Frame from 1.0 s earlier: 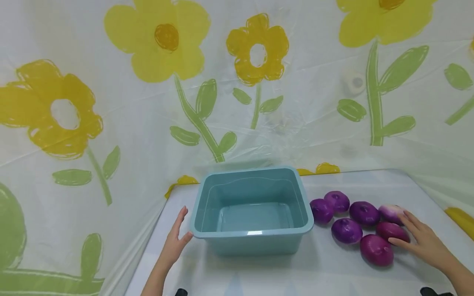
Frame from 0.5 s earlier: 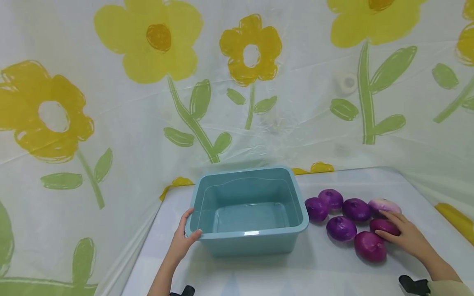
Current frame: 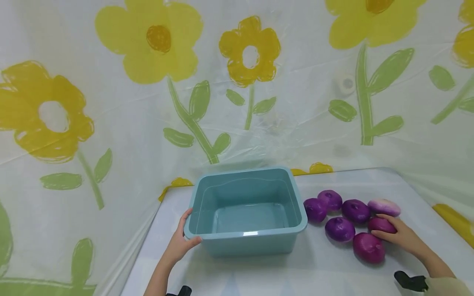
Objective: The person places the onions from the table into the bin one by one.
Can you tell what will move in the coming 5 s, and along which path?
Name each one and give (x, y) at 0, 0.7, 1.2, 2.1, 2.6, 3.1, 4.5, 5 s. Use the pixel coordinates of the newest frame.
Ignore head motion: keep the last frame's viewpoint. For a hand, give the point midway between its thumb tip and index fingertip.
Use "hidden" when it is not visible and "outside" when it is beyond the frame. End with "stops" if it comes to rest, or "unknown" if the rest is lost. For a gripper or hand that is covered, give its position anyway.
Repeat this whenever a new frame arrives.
magenta onion: (381, 228) (372, 191) (340, 165) (271, 168) (265, 230) stops
right hand: (378, 224) (367, 189) (335, 164) (266, 167) (259, 172) (293, 171) (363, 235) (361, 242)

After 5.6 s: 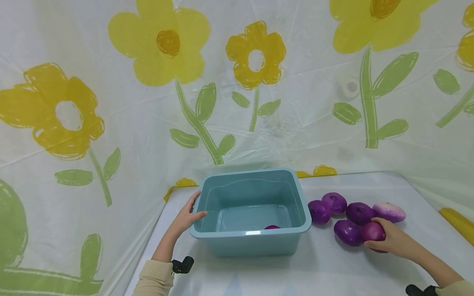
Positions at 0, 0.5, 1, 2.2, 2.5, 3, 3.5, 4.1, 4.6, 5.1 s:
magenta onion: (374, 235) (370, 210) (350, 185) (275, 180) (236, 223) stops
right hand: (370, 233) (367, 210) (346, 186) (270, 178) (262, 182) (275, 172) (312, 178) (337, 208) (341, 230) (344, 235)

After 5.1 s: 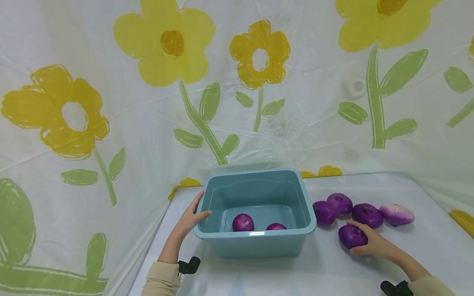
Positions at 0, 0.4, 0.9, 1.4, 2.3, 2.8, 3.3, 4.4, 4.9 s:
dark purple onion: (353, 238) (353, 227) (350, 201) (337, 180) (287, 169) (274, 177) (269, 217) stops
right hand: (350, 237) (350, 227) (346, 200) (334, 178) (283, 168) (270, 172) (281, 166) (378, 185) (386, 201)

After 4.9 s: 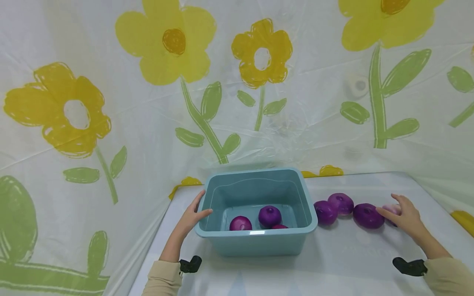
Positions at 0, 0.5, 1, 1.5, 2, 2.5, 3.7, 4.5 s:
pale purple and white onion: (393, 213) (397, 214) (401, 216) (401, 217) (403, 203) hidden (303, 154) (281, 204)
right hand: (387, 202) (394, 210) (403, 212) (404, 212) (407, 198) unknown

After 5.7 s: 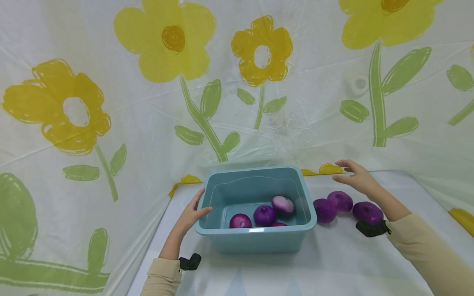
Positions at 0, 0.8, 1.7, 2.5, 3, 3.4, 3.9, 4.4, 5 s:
dark purple onion: (367, 212) (367, 212) (367, 211) (368, 191) (355, 170) (336, 159) (313, 156) (288, 163) (253, 224)
right hand: (333, 170) (361, 199) (365, 210) (365, 189) (352, 167) (332, 156) (309, 153) (284, 161) (277, 165)

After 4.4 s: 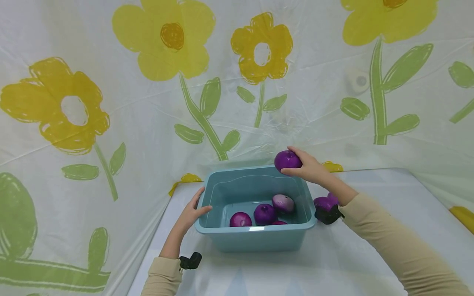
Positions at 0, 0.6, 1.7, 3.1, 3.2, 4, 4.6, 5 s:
dark purple onion: (288, 162) (254, 223) stops
dark purple onion: (323, 205) (323, 205) (323, 205) (322, 206) (322, 206) (325, 197) (325, 170) (315, 156)
right hand: (285, 159) (277, 164) (327, 185) (319, 207) (319, 207) (325, 197) (325, 168) (315, 154)

